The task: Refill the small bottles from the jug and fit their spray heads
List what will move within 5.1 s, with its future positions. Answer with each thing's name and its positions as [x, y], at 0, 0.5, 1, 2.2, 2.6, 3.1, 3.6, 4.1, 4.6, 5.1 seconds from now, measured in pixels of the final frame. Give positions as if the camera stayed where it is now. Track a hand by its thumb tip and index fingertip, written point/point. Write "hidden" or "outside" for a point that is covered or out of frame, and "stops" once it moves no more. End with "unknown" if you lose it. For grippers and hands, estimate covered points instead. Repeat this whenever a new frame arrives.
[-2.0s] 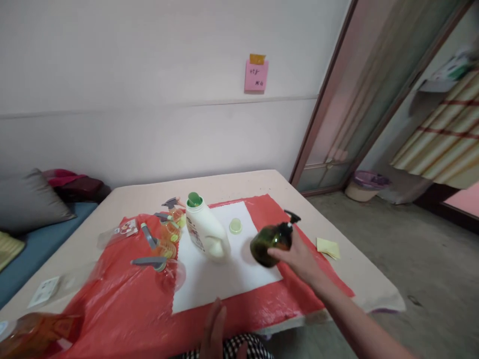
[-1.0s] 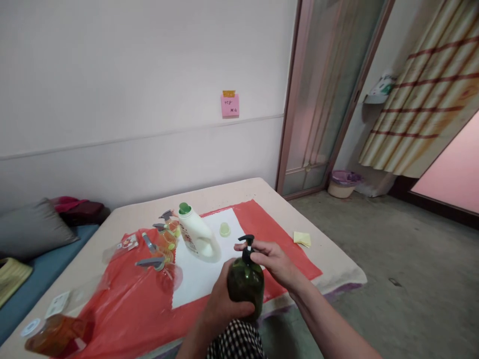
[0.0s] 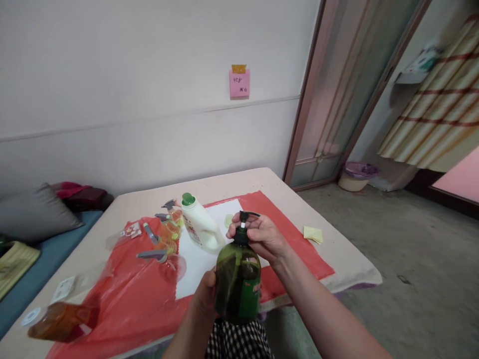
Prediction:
dark green bottle: [238, 282] [231, 272] [240, 274] [198, 242] [208, 250] [216, 239] [203, 202] [188, 195] [173, 193] [177, 191]
black pump head with tube: [242, 226] [232, 220] [245, 228] [267, 228] [244, 249] [247, 251] stops
left hand: [215, 276]/[249, 263] [212, 270]/[238, 252] [242, 288]/[241, 252] [204, 247]/[191, 227] [217, 254]/[197, 234] [207, 248]/[199, 234] [217, 318]/[214, 301] [215, 323]/[210, 303] stops
right hand: [249, 235]/[235, 220] [237, 219]/[224, 213] [237, 223]/[234, 225] [256, 227]/[259, 227] [239, 245]/[241, 242] [218, 256]/[224, 222] [213, 211]/[203, 188] [202, 192]/[187, 194] [180, 190]/[179, 195] [188, 188]/[178, 197]

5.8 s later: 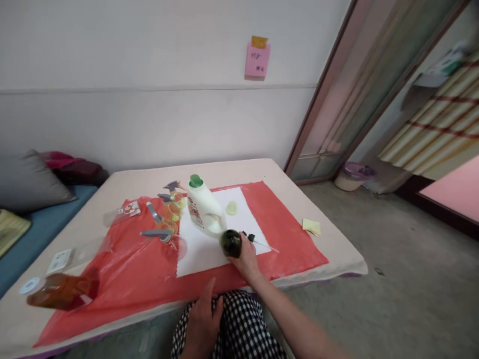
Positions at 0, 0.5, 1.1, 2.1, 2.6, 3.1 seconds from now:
dark green bottle: [231, 243] [234, 245] [234, 245] [194, 256] stops
black pump head with tube: [251, 237] [249, 235] [252, 219] [190, 246] stops
white jug with green spout: [205, 208] [205, 208] [205, 208] [205, 208] [206, 210] [227, 219]
left hand: [220, 298]/[215, 280] [219, 296]/[215, 279] [217, 297]/[214, 280] [215, 300]/[221, 295] stops
right hand: [231, 256]/[239, 232] [247, 235]/[250, 233] [245, 225]/[247, 223] [192, 269]/[193, 239] [216, 221]/[221, 210] [230, 232]/[234, 232]

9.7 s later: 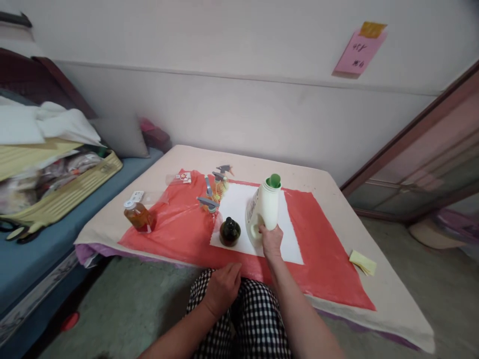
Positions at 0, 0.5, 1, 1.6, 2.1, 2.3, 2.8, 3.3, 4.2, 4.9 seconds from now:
dark green bottle: [230, 233] [230, 233] [230, 233] [230, 233] [230, 233] [230, 233] [230, 233] [236, 235] [251, 240] [246, 242]
black pump head with tube: [228, 222] [228, 222] [228, 222] [228, 222] [228, 222] [228, 222] [228, 222] [232, 220] [239, 214] [236, 220]
left hand: [237, 271]/[242, 267] [235, 271]/[239, 266] [231, 272]/[237, 267] [228, 272]/[234, 269] [225, 273]/[227, 271] [219, 276]/[220, 276] [201, 263]/[200, 261] unknown
right hand: [258, 220]/[262, 226] [286, 265]/[289, 260] [337, 331]/[336, 318] outside outside outside [315, 358]/[306, 345] [249, 257]/[242, 245] [264, 240]/[251, 237] [260, 247]/[251, 237]

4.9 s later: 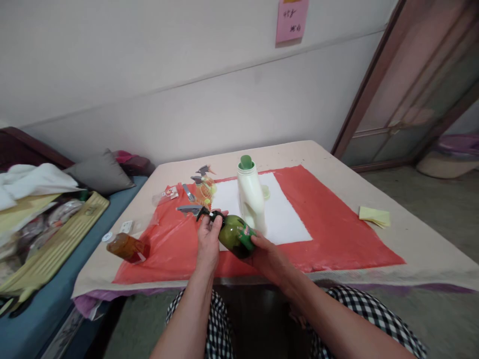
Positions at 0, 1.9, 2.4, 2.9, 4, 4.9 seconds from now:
dark green bottle: [237, 236] [228, 231] stops
black pump head with tube: [212, 215] [180, 219] [155, 204] stops
white jug with green spout: [251, 195] hidden hidden [294, 192] [295, 198] [295, 197]
left hand: [218, 215]/[219, 213] [188, 214]/[189, 213] [161, 197]/[166, 198] stops

